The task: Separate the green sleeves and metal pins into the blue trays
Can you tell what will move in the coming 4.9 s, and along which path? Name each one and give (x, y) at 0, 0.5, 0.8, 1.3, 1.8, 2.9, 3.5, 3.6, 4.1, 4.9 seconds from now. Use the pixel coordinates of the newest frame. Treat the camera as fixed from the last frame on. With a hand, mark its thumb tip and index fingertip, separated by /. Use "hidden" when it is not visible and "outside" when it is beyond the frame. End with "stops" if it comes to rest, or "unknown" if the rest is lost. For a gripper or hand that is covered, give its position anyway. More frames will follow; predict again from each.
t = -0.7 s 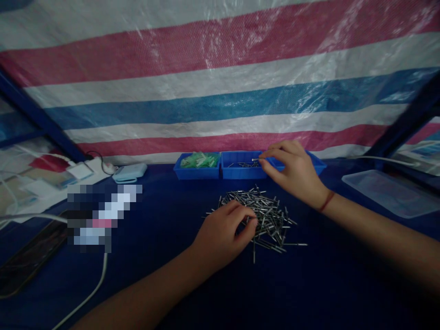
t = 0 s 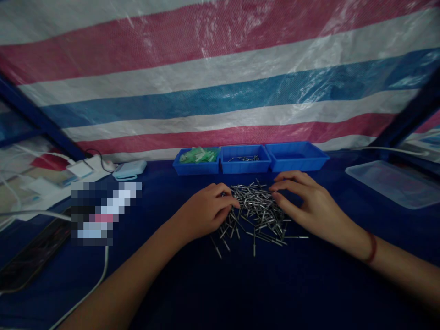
metal pin: hidden hidden hidden (267, 215) (268, 214) (270, 189) hidden hidden hidden hidden
left hand: (230, 207)/(240, 208) (231, 210)/(235, 212) (237, 203)/(239, 206) (262, 217)/(266, 219) (265, 220)/(268, 218) (258, 214)/(259, 205) (232, 202)/(239, 200) (234, 208)/(242, 210) (235, 212)/(242, 210) (238, 218)/(240, 217)
right hand: (276, 197)/(271, 194) (274, 202)/(267, 200) (271, 214)/(262, 208) (272, 218)/(271, 221) (275, 219)/(270, 217) (276, 192)/(270, 197) (271, 186)/(264, 181) (276, 198)/(268, 193) (275, 210)/(264, 206) (278, 210)/(268, 210)

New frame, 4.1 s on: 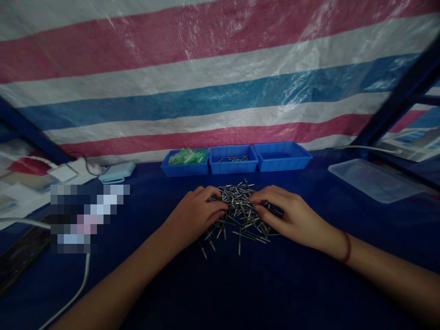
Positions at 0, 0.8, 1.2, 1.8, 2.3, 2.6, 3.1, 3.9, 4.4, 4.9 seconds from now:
metal pin: hidden hidden hidden (250, 212) (249, 214) (248, 214) (247, 217) (238, 162) hidden hidden
left hand: (221, 212)/(229, 210) (225, 218)/(227, 216) (227, 208)/(226, 209) (244, 219)/(246, 218) (247, 220)/(248, 221) (246, 220)/(248, 219) (247, 221)/(246, 220) (206, 195)/(208, 196) (216, 220)/(218, 191) (234, 249)/(232, 190)
right hand: (259, 208)/(248, 205) (261, 209)/(252, 209) (260, 209)/(251, 210) (253, 210)/(251, 215) (253, 217)/(250, 217) (255, 215)/(247, 213) (252, 218)/(244, 219) (242, 166)/(239, 161) (261, 196)/(255, 187) (260, 257)/(239, 196)

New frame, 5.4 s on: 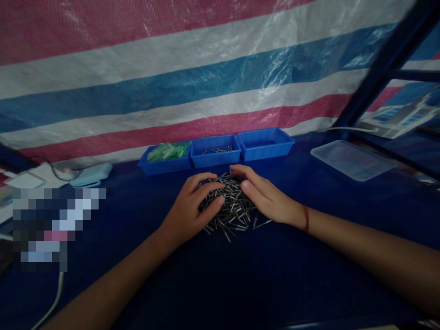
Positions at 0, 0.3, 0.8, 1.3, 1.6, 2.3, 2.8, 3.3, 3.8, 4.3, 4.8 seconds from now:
left hand: (220, 199)/(224, 187) (217, 204)/(222, 202) (220, 208)/(222, 209) (222, 207)/(225, 207) (217, 199)/(221, 197) (225, 210)/(228, 202) (218, 206)/(227, 203) (217, 203)/(226, 197) (219, 207)/(229, 202) (205, 194)/(210, 185) (224, 214)/(230, 207)
right hand: (240, 184)/(229, 168) (241, 184)/(231, 169) (239, 186)/(231, 169) (240, 185)/(232, 170) (239, 188)/(235, 175) (231, 214)/(229, 214) (232, 213)/(226, 212) (236, 208)/(230, 202) (236, 214)/(229, 209) (219, 138)/(215, 133) (244, 176)/(240, 170)

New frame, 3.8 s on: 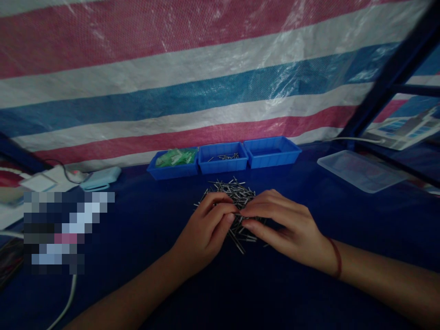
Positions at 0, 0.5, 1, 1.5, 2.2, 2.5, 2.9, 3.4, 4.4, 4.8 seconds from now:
metal pin: hidden hidden hidden hidden hidden hidden (241, 217) (243, 211) stops
left hand: (230, 215)/(240, 211) (214, 202)/(220, 192) (234, 222)/(240, 215) (259, 239)/(255, 232) (253, 228)/(254, 230) (235, 218)/(239, 220) (237, 220)/(242, 221) (239, 221)/(247, 210) (240, 216)/(248, 216) (238, 217)/(243, 216)
right hand: (249, 224)/(243, 218) (228, 146)/(225, 141) (253, 184)/(248, 178) (253, 184)/(248, 178) (253, 186)/(247, 181) (257, 192)/(253, 202) (244, 213)/(246, 228) (247, 218)/(241, 219) (247, 215)/(241, 215) (248, 213)/(246, 210)

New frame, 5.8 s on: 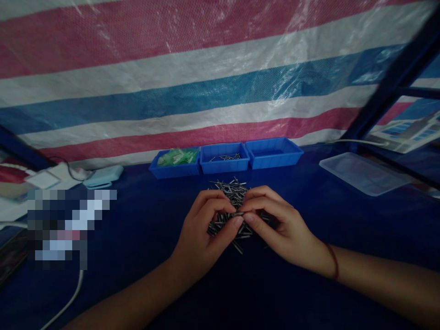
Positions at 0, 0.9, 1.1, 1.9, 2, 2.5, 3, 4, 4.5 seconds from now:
left hand: (236, 218)/(236, 213) (224, 211)/(234, 208) (231, 220)/(235, 218) (233, 230)/(234, 230) (234, 232)/(232, 231) (233, 227)/(231, 231) (236, 226)/(236, 228) (231, 220)/(231, 222) (228, 215)/(230, 214)
right hand: (247, 217)/(241, 216) (249, 196)/(242, 189) (254, 195)/(248, 191) (254, 199)/(247, 195) (254, 199)/(247, 195) (253, 201)/(246, 197) (253, 202)/(246, 198) (253, 202)/(245, 199) (246, 221)/(237, 209)

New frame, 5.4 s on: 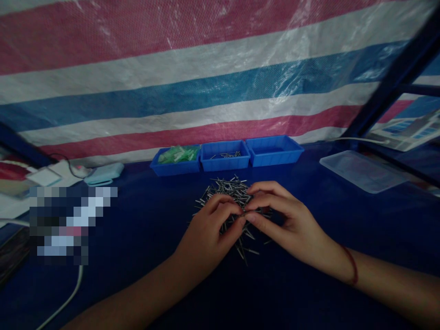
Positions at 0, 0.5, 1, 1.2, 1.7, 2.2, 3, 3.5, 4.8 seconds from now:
metal pin: (245, 212) (245, 211) (246, 215) (247, 211) (245, 168) hidden hidden hidden hidden
left hand: (242, 219)/(246, 219) (240, 217)/(244, 211) (243, 219)/(247, 214) (239, 216)/(244, 212) (229, 209)/(228, 184) (226, 217)/(231, 216) (231, 222)/(233, 217) (229, 217)/(231, 220) (232, 210)/(240, 206)
right hand: (250, 216)/(246, 212) (251, 212)/(245, 209) (248, 215)/(242, 214) (250, 212)/(247, 211) (250, 167)/(249, 170) (252, 181)/(248, 172) (251, 196)/(245, 188) (248, 204)/(240, 198) (243, 216)/(236, 216)

